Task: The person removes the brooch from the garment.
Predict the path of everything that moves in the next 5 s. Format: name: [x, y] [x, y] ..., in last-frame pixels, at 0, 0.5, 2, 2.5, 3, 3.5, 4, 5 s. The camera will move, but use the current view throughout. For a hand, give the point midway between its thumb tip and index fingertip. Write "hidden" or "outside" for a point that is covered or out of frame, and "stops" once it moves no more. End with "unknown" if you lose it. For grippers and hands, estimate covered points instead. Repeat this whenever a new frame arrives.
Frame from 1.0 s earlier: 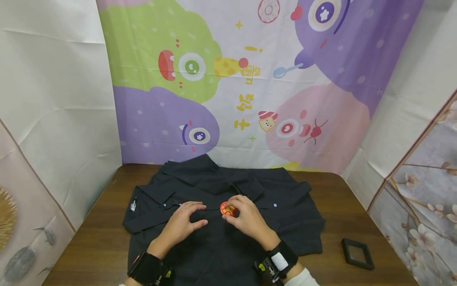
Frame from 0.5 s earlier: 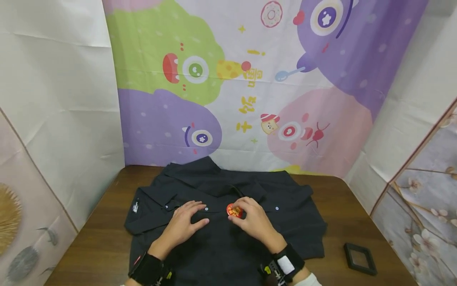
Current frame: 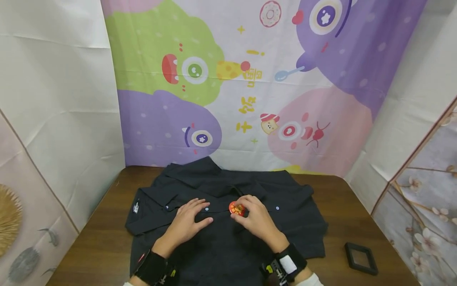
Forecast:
round red and yellow brooch: [237, 209] [242, 208] [257, 206] [263, 207] [267, 206] [275, 207] [287, 207] [309, 214]
left hand: [210, 208] [209, 209] [202, 222] [202, 230] [201, 231] stops
right hand: [230, 208] [235, 207] [249, 205] [255, 206] [258, 204] [266, 205] [278, 205] [299, 210]

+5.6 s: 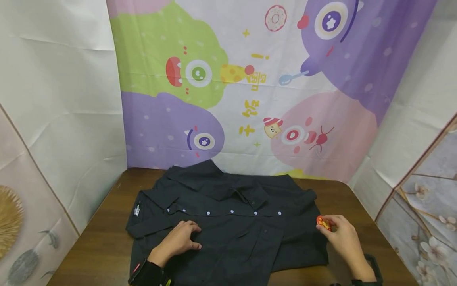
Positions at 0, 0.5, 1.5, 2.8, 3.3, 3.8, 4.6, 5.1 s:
round red and yellow brooch: [323, 223] [335, 226] [353, 236] [361, 253] stops
right hand: [312, 219] [323, 221] [341, 230] [349, 245] stops

